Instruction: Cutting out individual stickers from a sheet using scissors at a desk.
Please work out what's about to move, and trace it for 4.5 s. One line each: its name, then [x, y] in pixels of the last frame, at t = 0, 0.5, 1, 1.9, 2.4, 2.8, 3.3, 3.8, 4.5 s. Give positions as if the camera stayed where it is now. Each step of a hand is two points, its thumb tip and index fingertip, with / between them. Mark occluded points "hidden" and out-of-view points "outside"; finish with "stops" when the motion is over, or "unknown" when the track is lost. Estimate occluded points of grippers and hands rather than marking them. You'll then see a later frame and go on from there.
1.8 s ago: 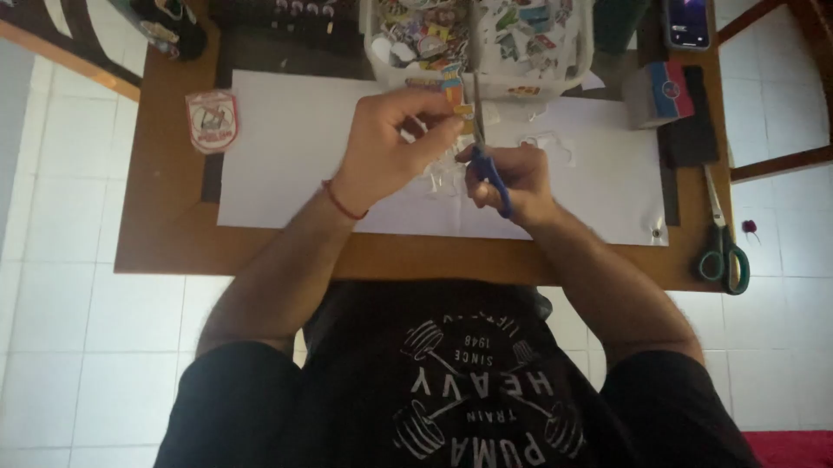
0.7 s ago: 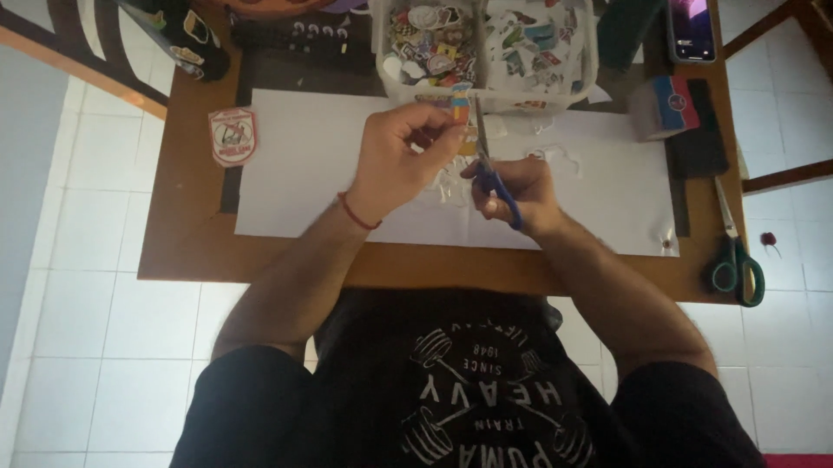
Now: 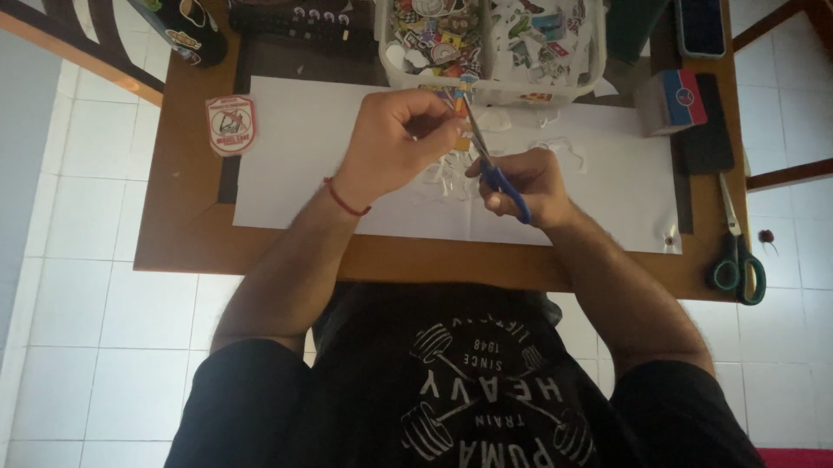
orange and blue sticker: [462, 112] [464, 116] [464, 116] [469, 111] [471, 114] [474, 112] [476, 111] [475, 105] [481, 106]
left hand: [465, 124]/[456, 134] [464, 130]/[457, 139] [464, 128]/[457, 139] [473, 123]/[468, 131] [471, 127]/[470, 134] [480, 125]/[471, 135] [483, 125]/[473, 136] [482, 117]/[479, 121] [486, 130]/[478, 136]

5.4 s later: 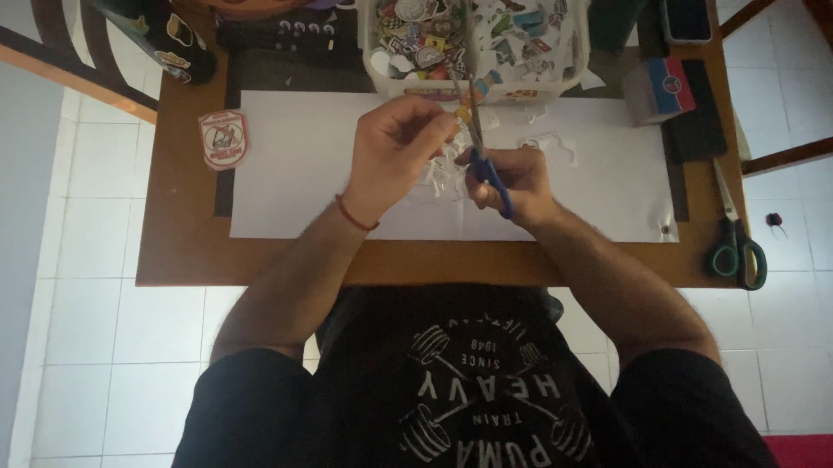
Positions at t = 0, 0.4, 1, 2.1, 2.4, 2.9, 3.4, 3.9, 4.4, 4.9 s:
orange and blue sticker: [475, 99] [469, 105] [464, 112] [474, 121] stops
left hand: [453, 118]/[450, 128] [445, 121]/[438, 136] [442, 125]/[437, 136] [453, 127]/[451, 139] [452, 127]/[449, 139] [454, 130]/[453, 142] [454, 130]/[456, 141] [451, 133]/[449, 142] [455, 138]/[456, 145] [460, 134]/[462, 145]
right hand: [467, 192]/[456, 163] [473, 200]/[456, 176] [471, 203]/[455, 181] [467, 205]/[449, 174] [467, 205]/[450, 174] [468, 203]/[451, 170] [467, 201]/[453, 169] [475, 205]/[455, 177] stops

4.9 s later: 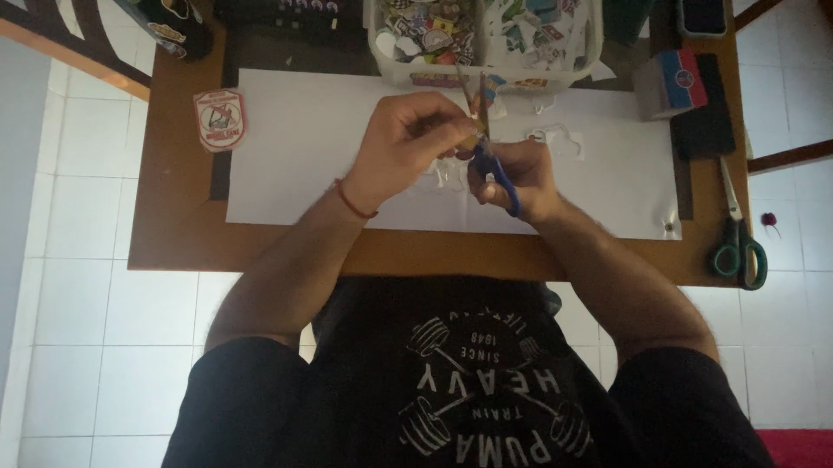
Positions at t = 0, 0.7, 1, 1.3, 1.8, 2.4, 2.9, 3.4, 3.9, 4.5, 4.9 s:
orange and blue sticker: [480, 105] [472, 115] [473, 114] [478, 118] [479, 117] [481, 115] [481, 113] [473, 116] [471, 115] [469, 123] [471, 123]
left hand: [471, 122]/[472, 133] [466, 111]/[461, 119] [468, 114]/[464, 122] [467, 119]/[464, 128] [469, 122]/[470, 124] [471, 120]/[471, 122] [470, 122]/[467, 122] [460, 116]/[460, 120] [466, 113]/[458, 125] stops
right hand: [474, 193]/[461, 168] [482, 195]/[460, 170] [486, 194]/[458, 165] [491, 193]/[460, 164] [491, 191]/[462, 162] [488, 190]/[465, 160] [486, 189]/[464, 163] [482, 190]/[465, 168] stops

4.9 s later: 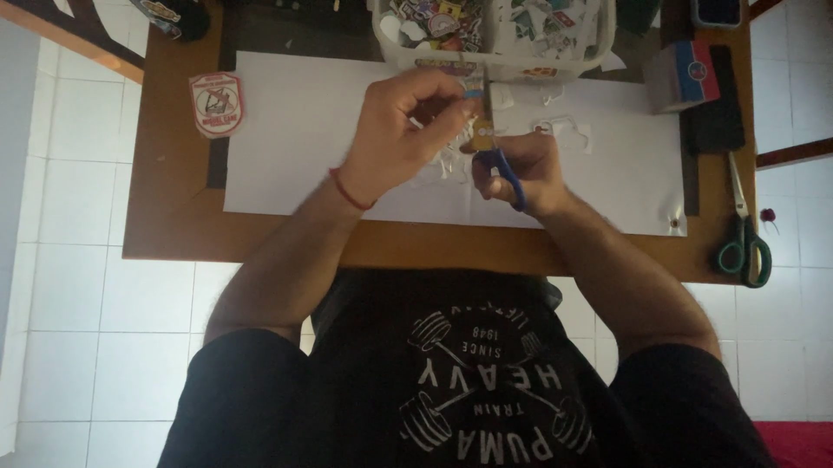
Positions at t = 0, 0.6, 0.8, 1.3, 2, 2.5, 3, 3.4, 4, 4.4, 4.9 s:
orange and blue sticker: [479, 112] [486, 110] [487, 110] [489, 108] [486, 107] [482, 110] [474, 123] [472, 125] [476, 129] [481, 126] [486, 124]
left hand: [472, 106]/[465, 115] [473, 110]/[470, 121] [474, 109]/[472, 118] [475, 109]/[472, 120] [473, 105]/[473, 115] [469, 99]/[475, 102] [471, 108]/[469, 116] [469, 107]/[467, 116] [472, 109]/[472, 118] [476, 110]/[475, 122] [477, 108]/[479, 122]
right hand: [490, 188]/[465, 155] [492, 183]/[465, 156] [491, 183]/[466, 153] [487, 182]/[467, 155] [483, 179]/[469, 155] [484, 182]/[469, 169] [485, 186]/[481, 185] [485, 188]/[480, 186] [490, 186]/[478, 188] [489, 188]/[475, 181] [490, 186]/[464, 153]

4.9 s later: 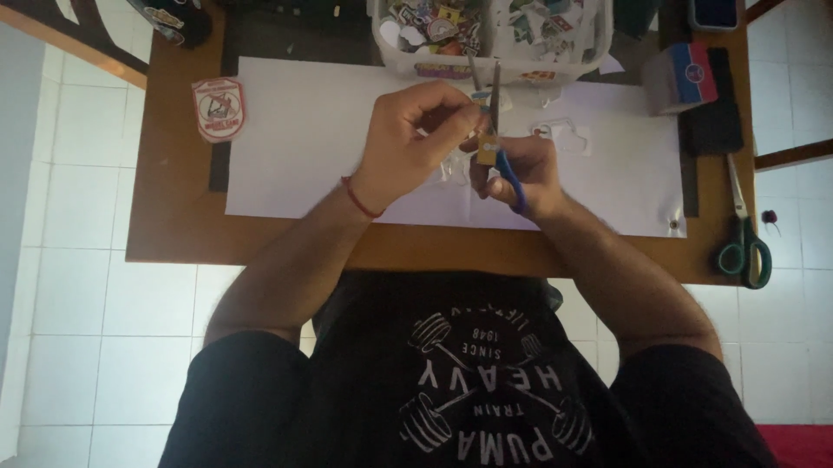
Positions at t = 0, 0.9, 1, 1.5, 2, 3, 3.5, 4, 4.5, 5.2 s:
orange and blue sticker: [485, 127] [486, 121] [486, 122] [467, 115] [475, 114] [472, 114] [473, 113] [481, 130] [488, 128] [488, 126]
left hand: [477, 112]/[479, 126] [475, 103]/[474, 111] [475, 102]/[471, 109] [474, 95]/[473, 107] [471, 102]/[470, 109] [472, 104]/[468, 117] [470, 103]/[468, 116] [480, 115]/[479, 126] [486, 119]/[481, 132] [487, 117]/[481, 132]
right hand: [490, 188]/[465, 156] [477, 177]/[481, 180] [478, 178]/[482, 183] [476, 178]/[468, 161] [481, 185]/[466, 167] [479, 184]/[466, 153] [481, 187]/[466, 151] [480, 187]/[469, 177] [476, 184]/[472, 182] [475, 181]/[478, 178]

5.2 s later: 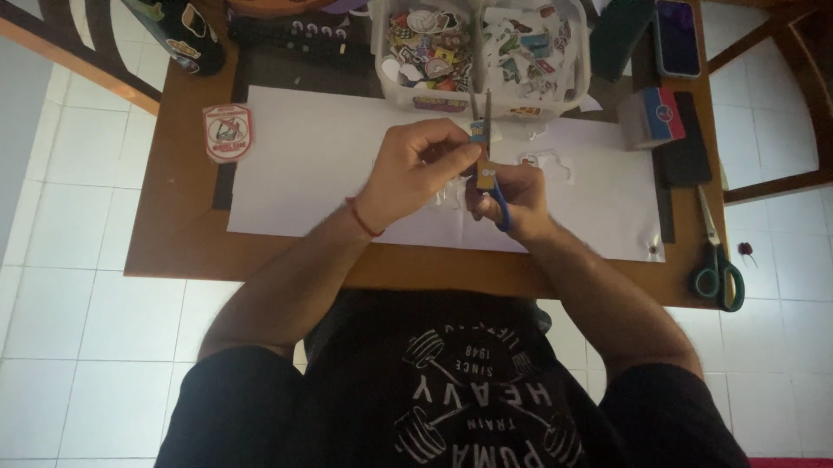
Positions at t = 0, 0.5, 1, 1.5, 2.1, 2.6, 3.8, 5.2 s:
left hand: [480, 147]/[475, 160] [473, 133]/[463, 134] [472, 136]/[470, 148] [473, 136]/[472, 147] [472, 141]/[473, 149] [472, 143]/[474, 148] [470, 148]/[475, 150] [467, 149]/[464, 149]
right hand: [469, 204]/[472, 202] [470, 205]/[466, 201] [477, 210]/[458, 177] [477, 209]/[459, 175] [473, 211]/[464, 198] [477, 209]/[469, 198] [475, 209]/[470, 204] [470, 208]/[466, 193]

